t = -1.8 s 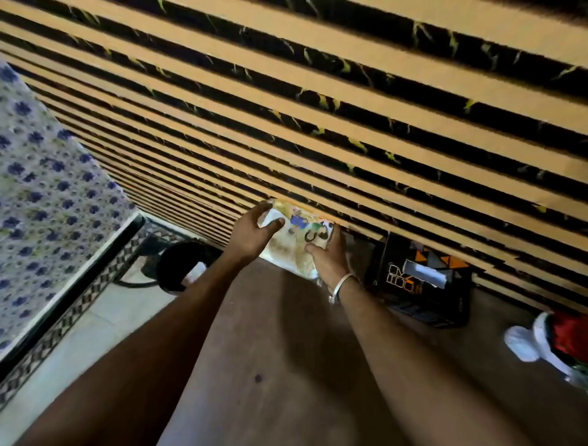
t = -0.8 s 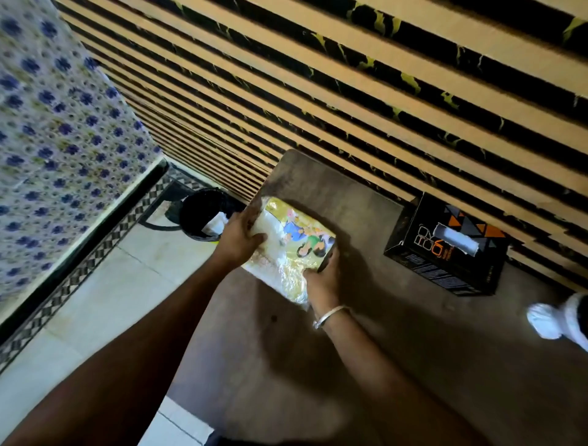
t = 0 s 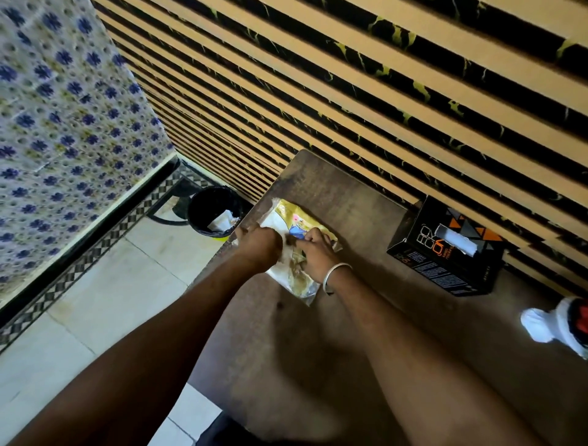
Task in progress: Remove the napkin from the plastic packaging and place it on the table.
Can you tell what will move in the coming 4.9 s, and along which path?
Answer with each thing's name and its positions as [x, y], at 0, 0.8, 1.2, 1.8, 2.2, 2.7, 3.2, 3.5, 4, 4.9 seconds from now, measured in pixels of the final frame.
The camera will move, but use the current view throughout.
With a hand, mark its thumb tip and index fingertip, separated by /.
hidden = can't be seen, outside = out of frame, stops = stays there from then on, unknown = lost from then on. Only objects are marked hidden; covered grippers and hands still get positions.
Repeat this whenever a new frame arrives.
clear plastic packaging with yellow print: [294, 246] [271, 251] [258, 271] [258, 271] [256, 280] [261, 274] [281, 272] [311, 270] [310, 221] [300, 219]
white napkin stack with orange border: [292, 248] [274, 246] [264, 261] [262, 262] [260, 268] [266, 269] [286, 266] [277, 270] [196, 261] [270, 299]
left hand: [276, 252]/[278, 252] [223, 306]/[232, 301] [210, 325]/[223, 317] [235, 324]/[246, 319] [255, 300]/[245, 297] [257, 290]/[253, 289] [273, 289]/[281, 283] [259, 285]/[255, 269] [177, 279]/[178, 257] [244, 300]/[230, 292]
right hand: [300, 263]/[293, 244] [264, 295]/[265, 297] [274, 279]/[277, 283] [258, 306]/[264, 308] [278, 252]/[300, 226] [265, 254]/[275, 245] [298, 244]/[298, 239] [332, 248]/[331, 242] [342, 223]/[344, 223] [275, 332]/[282, 337]

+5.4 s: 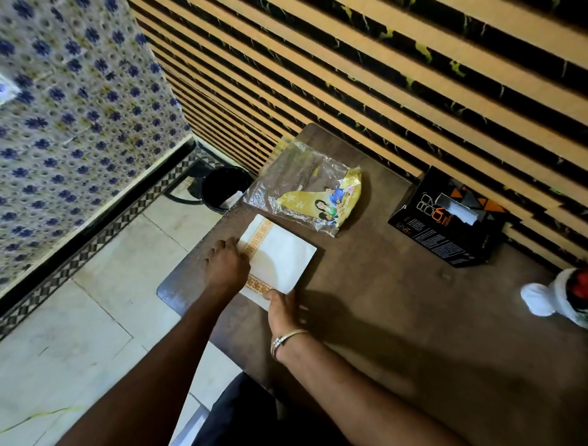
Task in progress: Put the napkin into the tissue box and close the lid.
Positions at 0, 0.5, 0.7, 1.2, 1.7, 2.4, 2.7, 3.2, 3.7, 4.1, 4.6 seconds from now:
white napkin stack with orange border: [274, 260] [273, 263] [273, 263] [261, 256] stops
black tissue box with orange triangles: [448, 217] [448, 217] [448, 217] [448, 217] [456, 222] [455, 350] [464, 367] [453, 362] [451, 363] [446, 360] [446, 362]
left hand: [243, 253]/[235, 244] [245, 254]/[237, 252] [249, 245]/[234, 237] [401, 216]/[378, 195] [443, 217]/[440, 206] [413, 364]/[402, 322] [403, 356]/[385, 311] [388, 348]/[399, 320] [389, 349]/[403, 330] [352, 310]/[349, 323] [392, 320]/[396, 320]
right hand: [257, 290]/[278, 289] [282, 293]/[290, 287] [288, 285]/[305, 279] [463, 242]/[488, 261] [478, 251]/[477, 246] [469, 400]/[490, 394] [473, 408]/[540, 422] [406, 376]/[444, 294] [406, 375]/[441, 295] [406, 381]/[430, 297] [401, 337]/[416, 297]

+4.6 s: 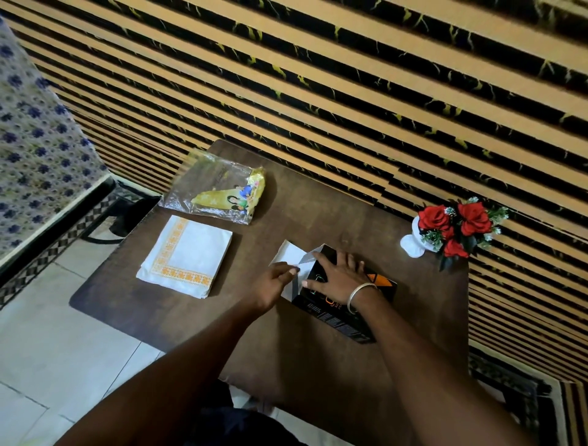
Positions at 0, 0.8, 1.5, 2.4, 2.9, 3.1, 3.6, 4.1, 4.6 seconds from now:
white napkin stack with orange border: [187, 256] [187, 256] [194, 256] [201, 260] [204, 257] [202, 254] [281, 253] [285, 282] [285, 290]
left hand: [295, 269]/[301, 271] [307, 307]/[282, 276] [185, 244]/[151, 228] [186, 259]/[183, 258] [180, 262]/[183, 249] [172, 255]/[185, 251] [241, 267]/[245, 258] [251, 284]/[263, 276] [263, 287]/[270, 285]
right hand: [304, 281]/[315, 251] [302, 301]/[328, 244] [306, 310]/[323, 244] [304, 314]/[319, 247] [302, 317]/[319, 249] [302, 316]/[318, 248] [304, 321]/[320, 252] [305, 317]/[322, 244] [295, 325]/[310, 250]

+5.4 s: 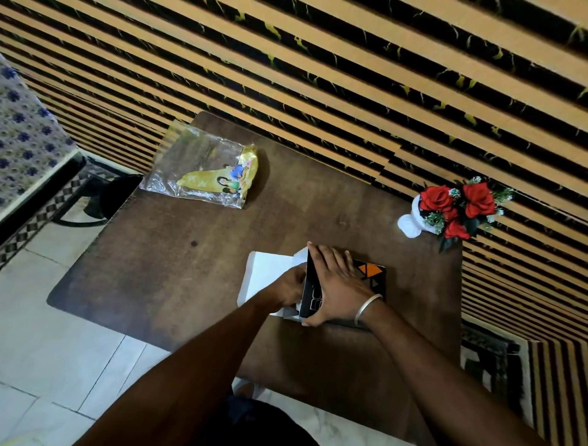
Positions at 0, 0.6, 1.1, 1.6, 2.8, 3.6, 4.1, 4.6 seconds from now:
left hand: [312, 294]/[319, 275] [318, 287]/[316, 267] [301, 282]/[297, 286] [283, 297]/[290, 291] [289, 300]/[292, 290] [255, 278]/[255, 266] [248, 278]/[251, 265] [245, 279]/[248, 267]
right hand: [302, 323]/[312, 241] [301, 319]/[314, 240] [301, 327]/[308, 247] [301, 328]/[307, 249] [307, 314]/[327, 238] [292, 323]/[297, 247] stops

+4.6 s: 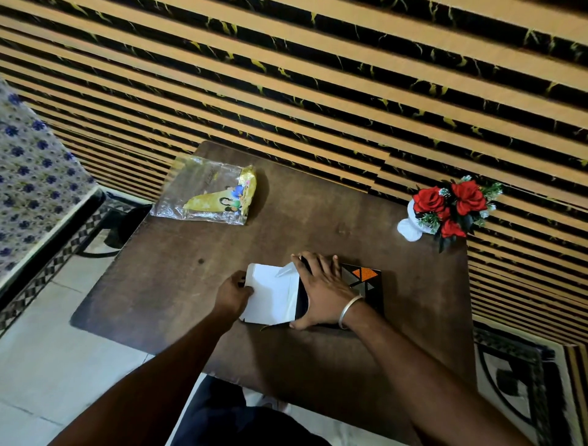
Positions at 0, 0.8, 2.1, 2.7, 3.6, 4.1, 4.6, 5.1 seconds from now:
black tissue box with orange triangles: [338, 296] [339, 297] [338, 296] [340, 297] [335, 283] [345, 200] [336, 192] [337, 191]
left hand: [249, 291]/[252, 279] [250, 289]/[252, 281] [292, 282]/[295, 267] [311, 286]/[299, 267] [311, 264]/[305, 255] [324, 178]/[324, 174] [315, 166]/[322, 164] [317, 159]/[316, 158]
right hand: [292, 325]/[294, 255] [289, 307]/[295, 276] [301, 332]/[313, 257] [308, 324]/[312, 257] [371, 278]/[379, 274] [380, 194]/[387, 194] [364, 181]/[369, 184] [365, 179]/[375, 181]

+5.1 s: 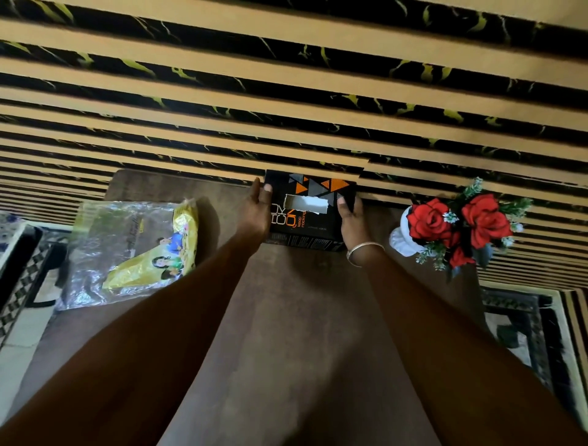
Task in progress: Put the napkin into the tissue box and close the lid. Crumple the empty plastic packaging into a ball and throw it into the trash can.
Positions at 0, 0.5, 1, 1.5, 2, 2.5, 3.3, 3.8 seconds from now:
clear plastic packaging with yellow print: [130, 252] [130, 252] [136, 252] [151, 244] [182, 265] [209, 312] [63, 443] outside
left hand: [270, 187]/[270, 180] [179, 229]/[168, 211] [113, 269]/[66, 268] [127, 267]/[88, 241] [169, 265]/[176, 260] [189, 316]/[181, 298] outside outside
right hand: [341, 197]/[354, 193] [254, 242]/[259, 216] [179, 278]/[196, 222] [174, 270]/[177, 214] [187, 274]/[166, 239] [213, 312]/[201, 303] outside outside

